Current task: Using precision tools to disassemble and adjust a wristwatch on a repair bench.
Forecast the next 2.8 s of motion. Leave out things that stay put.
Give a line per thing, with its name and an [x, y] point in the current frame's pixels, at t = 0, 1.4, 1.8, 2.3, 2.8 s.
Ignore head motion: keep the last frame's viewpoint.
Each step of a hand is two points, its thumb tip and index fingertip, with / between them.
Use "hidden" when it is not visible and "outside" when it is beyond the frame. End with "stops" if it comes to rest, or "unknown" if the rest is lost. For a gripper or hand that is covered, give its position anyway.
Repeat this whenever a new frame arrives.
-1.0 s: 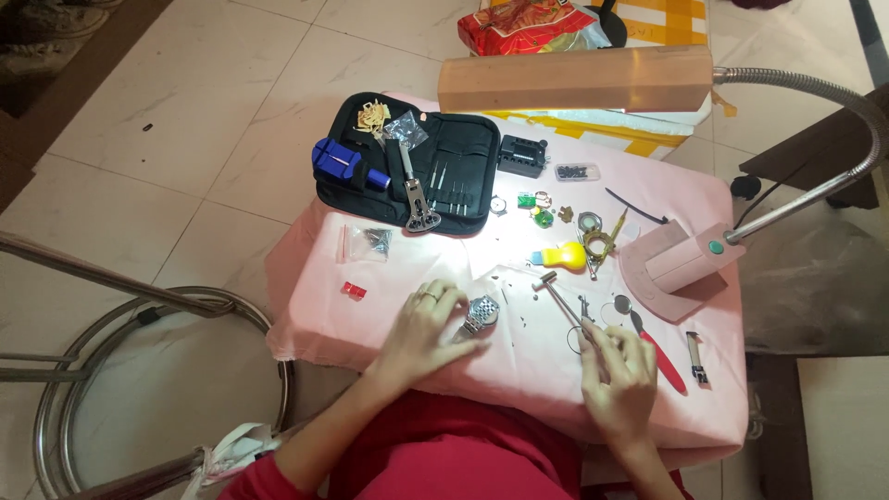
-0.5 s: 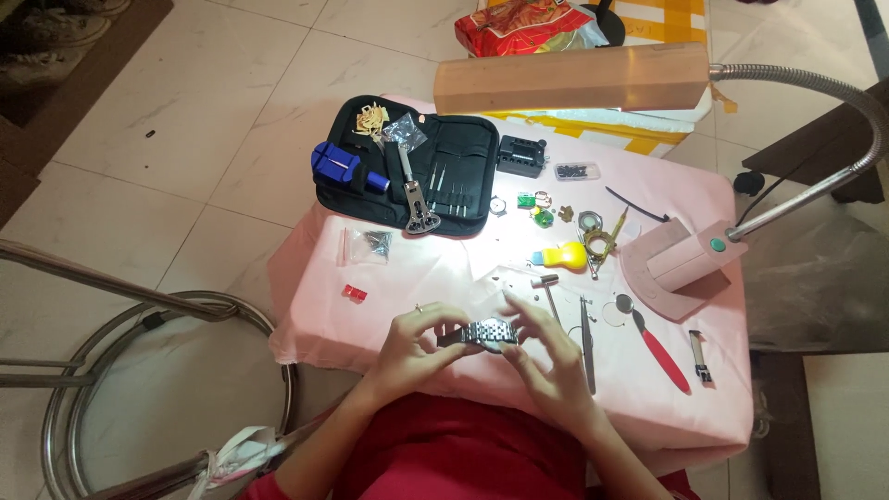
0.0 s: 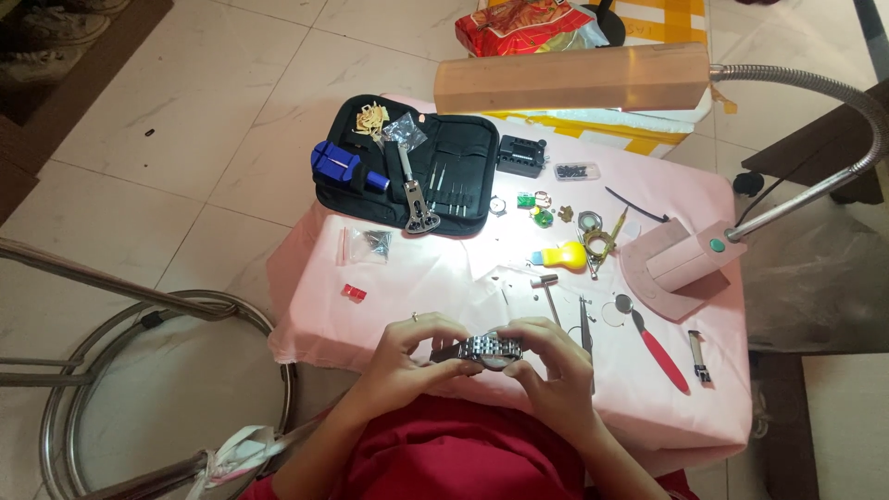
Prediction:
silver metal wristwatch: [486, 350] [489, 362] [474, 360] [483, 362] [489, 368]
left hand: [474, 367]/[472, 344] [476, 361]/[472, 340] [488, 361]/[482, 333] [502, 356]/[499, 327] [496, 372]/[493, 340]
right hand: [508, 362]/[504, 334] [532, 360]/[495, 336] [478, 383]/[472, 336] [513, 376]/[502, 325] [524, 381]/[507, 324]

